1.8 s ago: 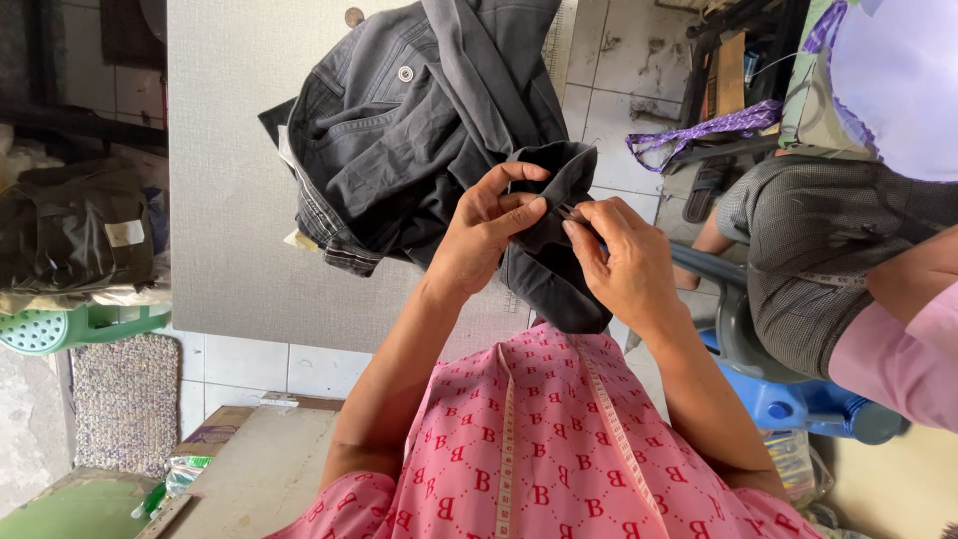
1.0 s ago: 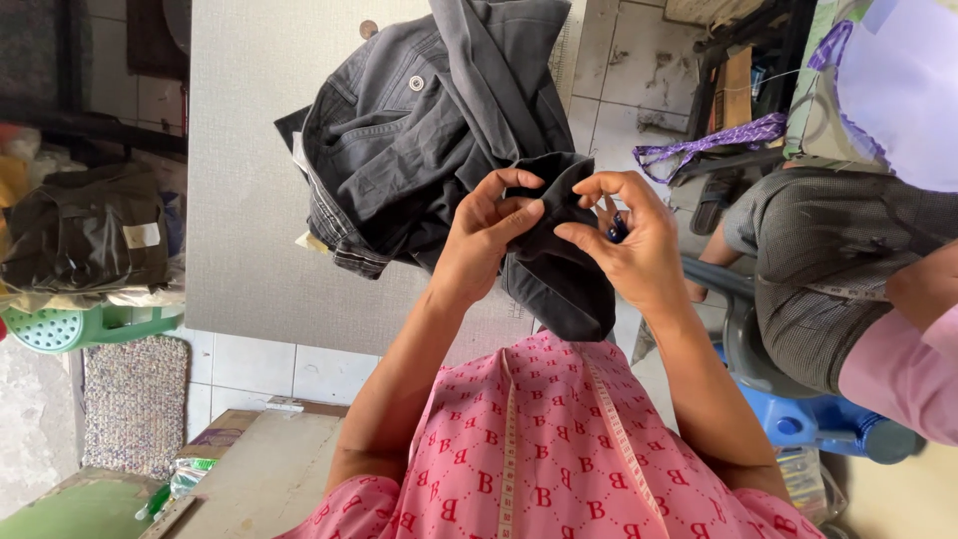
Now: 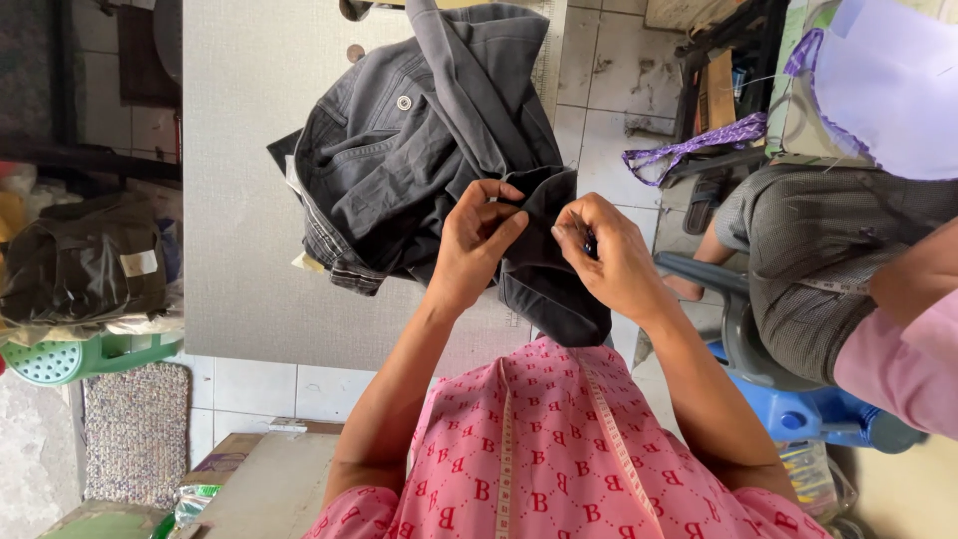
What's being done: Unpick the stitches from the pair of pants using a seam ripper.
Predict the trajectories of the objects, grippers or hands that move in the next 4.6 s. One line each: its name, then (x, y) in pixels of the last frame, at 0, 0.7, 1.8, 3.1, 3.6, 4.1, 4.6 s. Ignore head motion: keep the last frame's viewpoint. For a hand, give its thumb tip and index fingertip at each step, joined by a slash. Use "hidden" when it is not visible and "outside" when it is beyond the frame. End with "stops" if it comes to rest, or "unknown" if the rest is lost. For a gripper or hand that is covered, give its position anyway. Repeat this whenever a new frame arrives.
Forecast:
dark gray pants: (445, 168) (456, 158) (445, 155) (472, 153) (475, 148) (480, 145) (504, 152)
small thread snips (seam ripper): (590, 243) (594, 260) (584, 241) (574, 217) (573, 243) (587, 223) (592, 230)
left hand: (519, 215)/(516, 198) (509, 228)/(513, 202) (501, 208)/(509, 197) (536, 211)/(552, 196) (524, 210)/(560, 191) (513, 206)/(547, 184) (537, 217)/(568, 204)
right hand: (556, 227)/(574, 238) (616, 243)/(609, 238) (580, 235)/(570, 225) (542, 233)/(563, 225) (553, 224)/(565, 232) (553, 216)/(571, 202) (572, 225)/(584, 213)

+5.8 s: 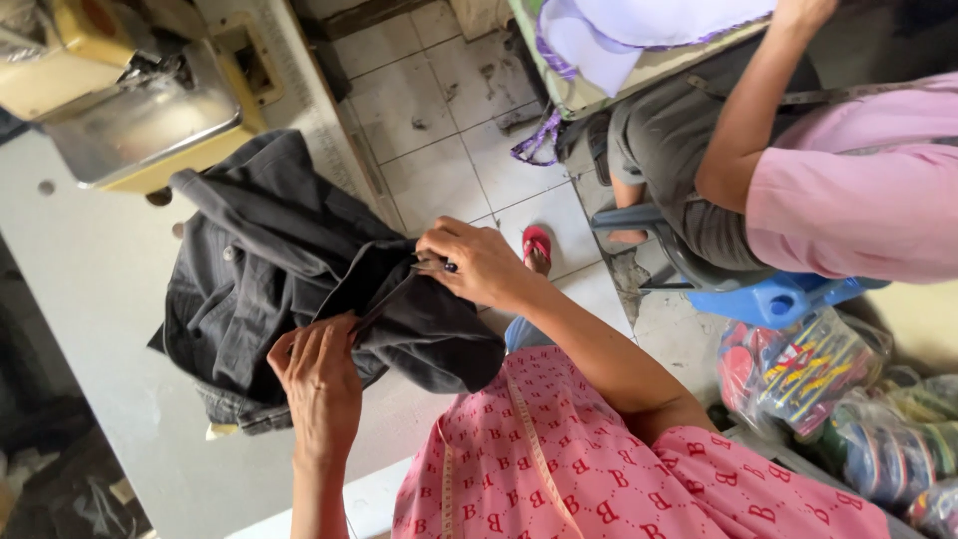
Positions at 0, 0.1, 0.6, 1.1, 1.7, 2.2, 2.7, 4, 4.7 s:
dark gray pants: (302, 275) (298, 279) (265, 308) (283, 283) (272, 283) (248, 303) (258, 303) (245, 307) (247, 304)
small thread snips (seam ripper): (437, 264) (434, 273) (384, 341) (395, 335) (413, 269) (358, 254) (370, 264) (362, 285) (371, 284)
left hand: (340, 338)/(357, 324) (331, 339)/(348, 328) (118, 291)/(174, 256) (236, 302)/(222, 294) (315, 281)/(320, 273) (314, 286)/(293, 296) (326, 277)/(324, 288) (317, 286)/(326, 287) (318, 286)/(326, 287)
right hand: (425, 268)/(425, 255) (419, 293)/(415, 268) (361, 324)/(337, 317) (399, 328)/(358, 315) (379, 280)/(371, 265) (331, 276)/(344, 268) (344, 284)/(352, 279) (356, 296)/(367, 284) (372, 292)/(374, 280)

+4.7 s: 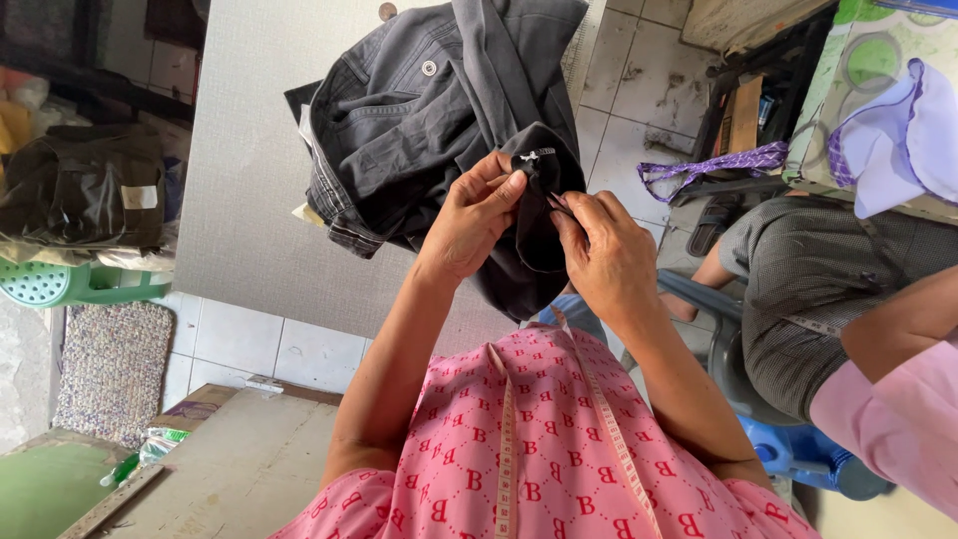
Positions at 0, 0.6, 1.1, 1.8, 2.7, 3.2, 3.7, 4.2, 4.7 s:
dark gray pants: (448, 139) (455, 137) (462, 138) (469, 135) (441, 147) (450, 140) (456, 140) (465, 129) (528, 122)
small thread snips (seam ripper): (560, 205) (562, 201) (595, 213) (567, 263) (617, 156) (629, 166) (594, 228) (539, 229) (582, 215)
left hand: (526, 172)/(527, 178) (530, 176)/(533, 183) (553, 196)/(546, 182) (533, 162)/(572, 151) (494, 208)/(490, 184) (502, 214)/(507, 183) (511, 214)/(526, 191) (522, 215)/(536, 193) (538, 204)/(552, 183)
right hand: (556, 213)/(565, 203) (559, 207)/(565, 207) (560, 191)/(572, 188) (546, 257)/(559, 247) (584, 149)/(586, 144) (598, 156)/(607, 141) (557, 212)/(561, 205) (548, 208)/(536, 201) (547, 205)/(560, 187)

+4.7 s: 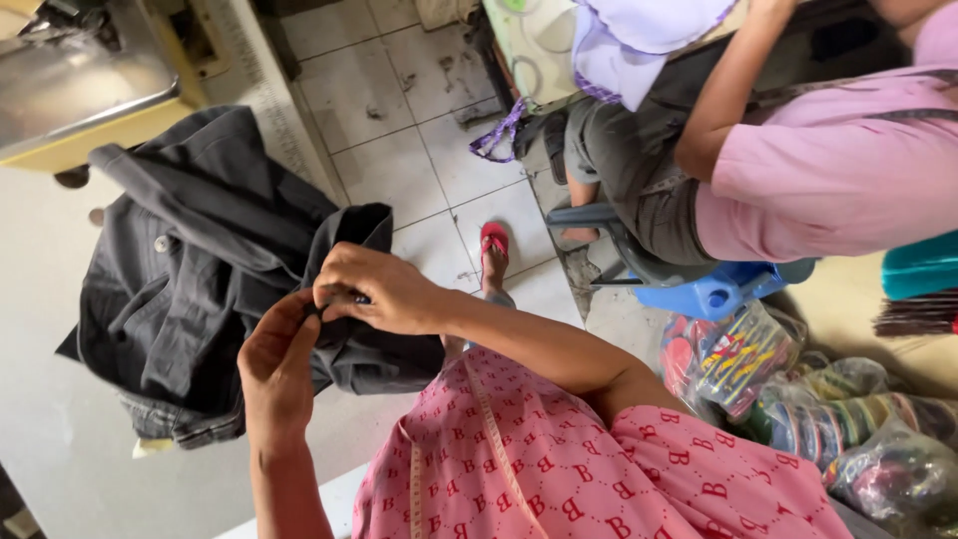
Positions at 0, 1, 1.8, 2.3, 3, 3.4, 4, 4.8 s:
dark gray pants: (242, 269) (206, 300) (180, 324) (174, 324) (173, 322) (177, 324) (181, 317) (186, 311)
small thread snips (seam ripper): (356, 299) (365, 312) (315, 322) (312, 321) (316, 316) (324, 314) (334, 299) (335, 304)
left hand: (315, 318)/(315, 290) (330, 322)/(318, 295) (287, 342)/(263, 314) (287, 342)/(264, 315) (290, 335)/(265, 312) (301, 331)/(278, 302) (314, 326)/(288, 304) (313, 317)/(302, 296)
right hand: (318, 316)/(315, 296) (335, 308)/(334, 309) (305, 333)/(315, 322) (306, 330)/(312, 318) (313, 323)/(314, 312) (312, 323)/(313, 306) (331, 308)/(334, 292) (331, 309)/(327, 296)

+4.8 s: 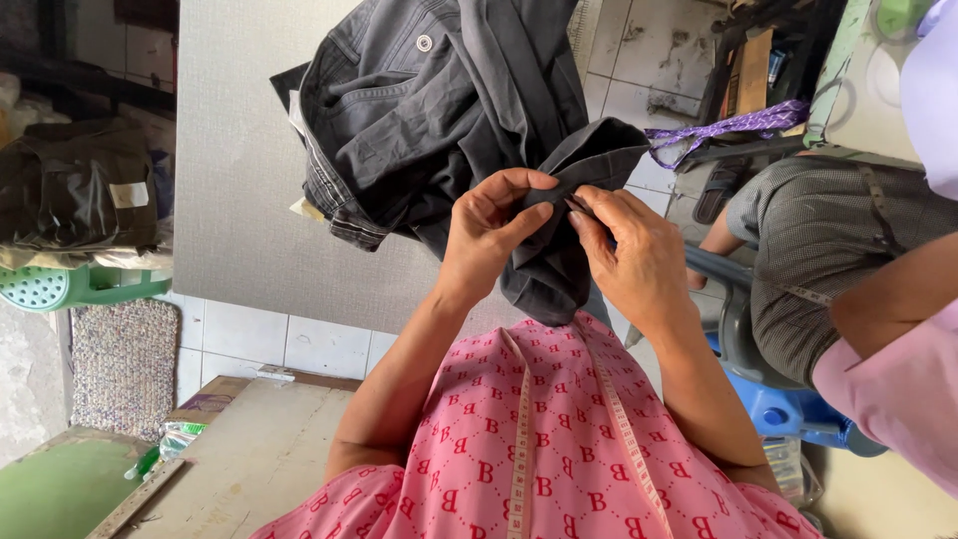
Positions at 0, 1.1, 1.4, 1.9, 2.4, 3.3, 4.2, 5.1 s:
dark gray pants: (451, 123) (454, 123) (454, 122) (459, 119) (463, 117) (470, 117) (468, 121) (458, 123)
small thread snips (seam ripper): (579, 208) (593, 207) (595, 202) (604, 214) (610, 214) (608, 214) (612, 220) (637, 236)
left hand: (548, 206)/(547, 180) (566, 205)/(567, 181) (567, 206)/(568, 182) (568, 204)/(571, 180) (576, 203)/(578, 179) (577, 206)/(584, 186) (583, 210)/(589, 186) (570, 214)/(579, 192)
right hand: (573, 211)/(576, 196) (585, 210)/(580, 231) (593, 208)/(592, 212) (593, 215)/(599, 200) (595, 215)/(602, 201) (599, 213)/(599, 215) (601, 221)/(605, 216) (595, 212)/(605, 209)

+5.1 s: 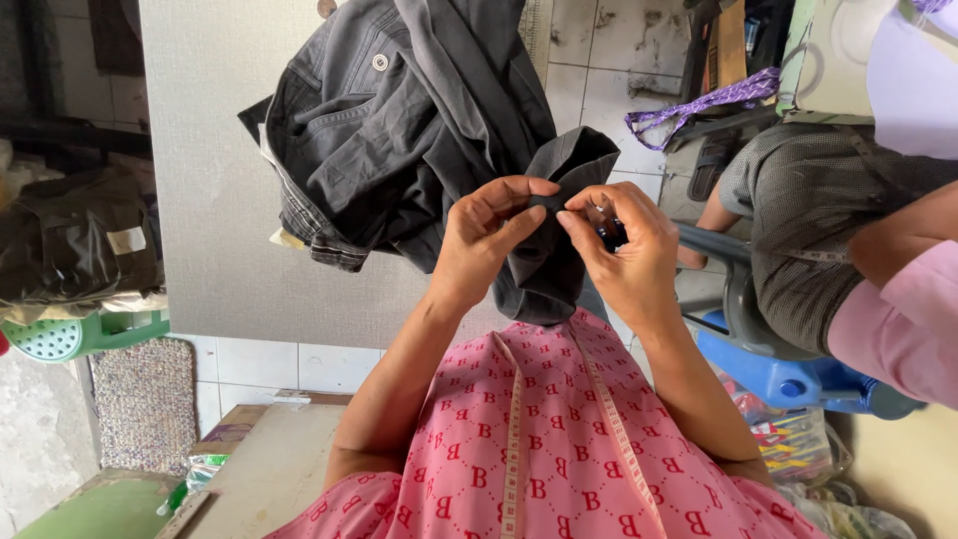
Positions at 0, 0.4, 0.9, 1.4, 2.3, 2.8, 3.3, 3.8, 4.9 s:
dark gray pants: (416, 133) (411, 137) (414, 137) (417, 132) (401, 143) (398, 144) (400, 141) (401, 139) (412, 134)
small thread snips (seam ripper): (606, 225) (598, 229) (661, 193) (627, 196) (557, 169) (550, 188) (574, 181) (593, 168) (568, 188)
left hand: (540, 210)/(546, 187) (546, 215)/(551, 191) (530, 216)/(537, 195) (477, 173)/(504, 156) (497, 188)/(485, 162) (496, 182)/(490, 169) (501, 176)/(493, 163) (498, 180)/(492, 164) (499, 183)/(503, 155)
right hand: (563, 205)/(572, 202) (575, 201)/(585, 209) (626, 163)/(647, 179) (583, 190)/(605, 178) (519, 169)/(522, 167) (524, 176)/(526, 176) (515, 181)/(534, 152) (553, 161)/(560, 167) (522, 189)/(535, 170)

